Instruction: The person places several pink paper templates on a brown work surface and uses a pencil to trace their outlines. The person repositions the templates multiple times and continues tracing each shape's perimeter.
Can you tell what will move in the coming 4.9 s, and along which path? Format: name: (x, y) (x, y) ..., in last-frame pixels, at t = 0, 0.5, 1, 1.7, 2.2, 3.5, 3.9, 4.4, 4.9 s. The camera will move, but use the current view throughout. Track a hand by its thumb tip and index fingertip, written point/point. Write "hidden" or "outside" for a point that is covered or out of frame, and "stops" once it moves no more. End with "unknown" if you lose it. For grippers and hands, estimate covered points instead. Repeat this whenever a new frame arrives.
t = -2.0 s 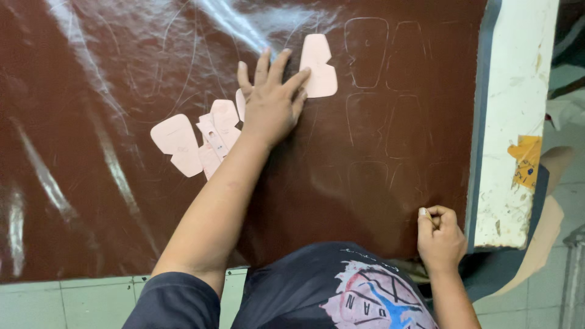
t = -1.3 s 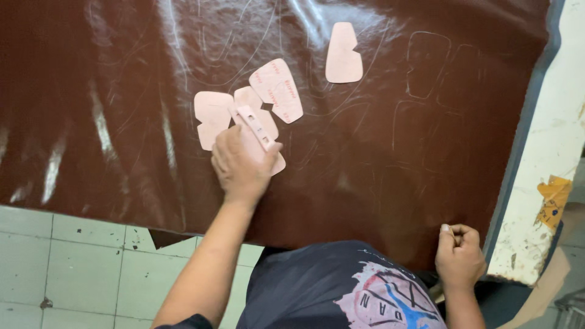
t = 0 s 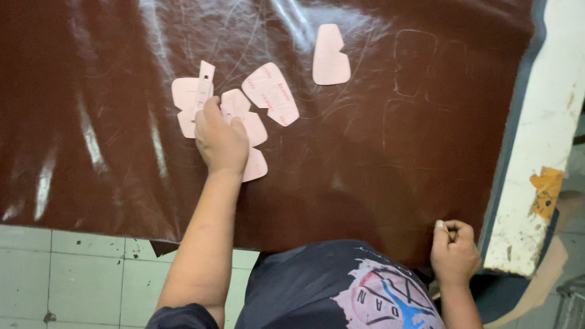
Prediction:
pink strip template with hole and lettering: (204, 90) (218, 85) stops
left hand: (236, 119)/(215, 97) (254, 106)/(253, 98) (366, 157)/(367, 151) (354, 157)/(368, 136) (346, 156)/(355, 132) (324, 123)/(335, 107) (338, 134)/(347, 123) stops
right hand: (440, 225)/(448, 228) (438, 224)/(447, 228) (439, 227)/(448, 230) (378, 169)/(392, 152) (364, 153)/(382, 142) (370, 158)/(379, 147) (369, 158)/(379, 147) (373, 158)/(379, 147) (375, 154)/(381, 144)

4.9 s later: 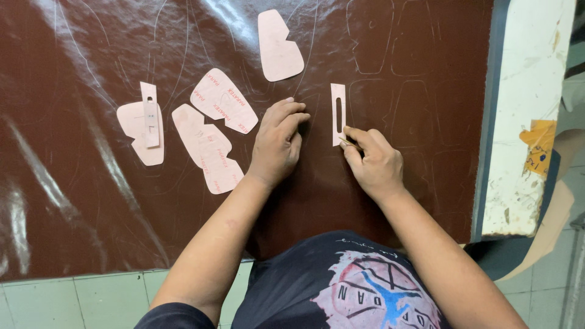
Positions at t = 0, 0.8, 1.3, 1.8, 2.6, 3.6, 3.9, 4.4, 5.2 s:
pink strip template with long slot: (339, 114) (325, 126) (323, 126) (325, 122) (326, 121) stops
left hand: (295, 131)/(305, 117) (307, 139)/(310, 119) (311, 143)/(315, 122) (316, 140)/(320, 118) (320, 145)/(323, 116) (327, 143)/(330, 115) (319, 138)/(328, 114) (328, 142)/(327, 115) (328, 142)/(327, 114)
right hand: (344, 144)/(348, 132) (325, 155)/(328, 145) (329, 155)/(327, 142) (350, 139)/(348, 130) (348, 141)/(349, 128) (384, 137)/(384, 128) stops

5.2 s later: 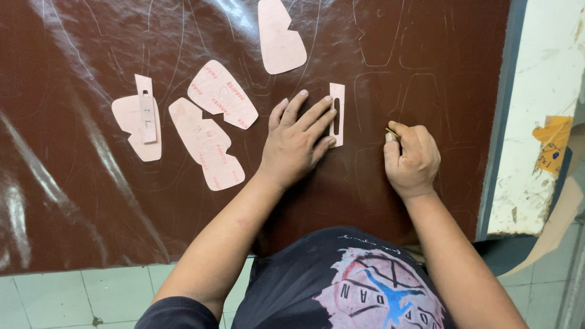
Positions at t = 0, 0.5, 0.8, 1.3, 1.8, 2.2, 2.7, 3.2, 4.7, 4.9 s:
right hand: (391, 135)/(391, 126) (391, 135)/(392, 125) (391, 133)/(392, 125) (378, 107)/(370, 118) (410, 93)/(390, 103) (377, 86)/(369, 83) (353, 79)/(346, 75) (356, 81)/(354, 79) (343, 152)/(338, 143) (341, 147)/(336, 138)

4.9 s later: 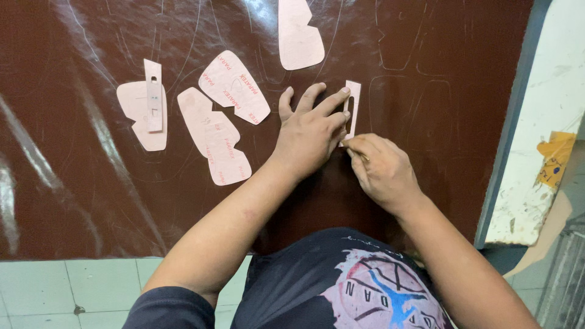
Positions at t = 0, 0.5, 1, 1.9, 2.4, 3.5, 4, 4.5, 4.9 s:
left hand: (342, 133)/(344, 119) (342, 146)/(346, 103) (344, 147)/(347, 88) (344, 148)/(347, 113) (344, 147)/(343, 117) stops
right hand: (351, 153)/(347, 143) (354, 145)/(351, 138) (352, 122)/(352, 120) (361, 80)/(358, 76) (366, 97)/(363, 93) (359, 97)/(359, 93) (364, 104)/(364, 99) (362, 124)/(362, 118) (359, 132)/(358, 128)

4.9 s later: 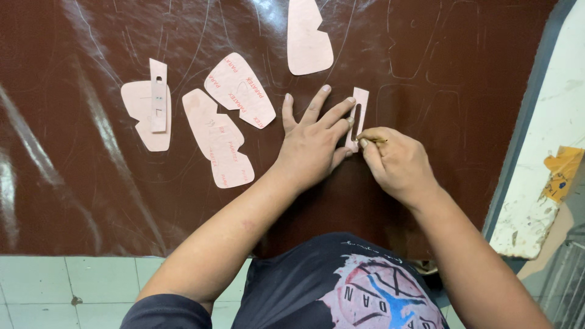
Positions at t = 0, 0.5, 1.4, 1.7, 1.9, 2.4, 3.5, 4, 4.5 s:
pink strip template with long slot: (356, 120) (356, 119) (364, 42) (365, 40) (366, 40) (367, 38) (368, 38) (368, 28) (371, 27)
left hand: (349, 152)/(349, 125) (347, 154)/(347, 126) (356, 82)/(358, 48) (355, 76)/(358, 47) (358, 74)/(358, 47) (359, 73)/(361, 43) (351, 62)/(360, 46) (372, 64)/(365, 28) (372, 66)/(367, 31)
right hand: (364, 142)/(363, 138) (366, 124)/(364, 119) (407, 121)/(401, 108) (407, 122)/(401, 109) (407, 122)/(399, 110) (407, 122)/(400, 110) (414, 106)/(409, 102) (382, 2)/(380, 1) outside

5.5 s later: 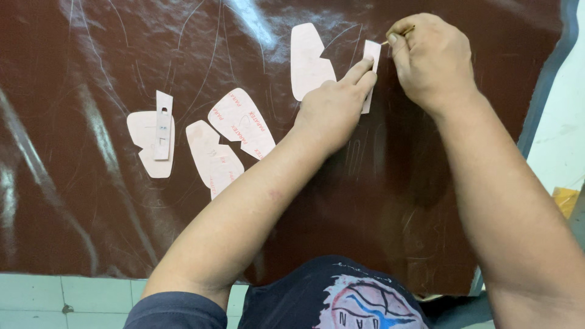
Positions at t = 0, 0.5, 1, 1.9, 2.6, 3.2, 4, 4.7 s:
left hand: (352, 103)/(366, 79) (354, 103)/(360, 87) (352, 105)/(355, 99) (351, 110)/(353, 100) (357, 112)/(361, 59) (354, 117)/(360, 55) stops
right hand: (397, 37)/(397, 40) (392, 56)/(392, 58) (384, 109)/(382, 108) (365, 124)/(364, 120) (370, 95)/(371, 92) (384, 72)/(383, 68) (379, 87)/(380, 83) (378, 103)/(378, 101)

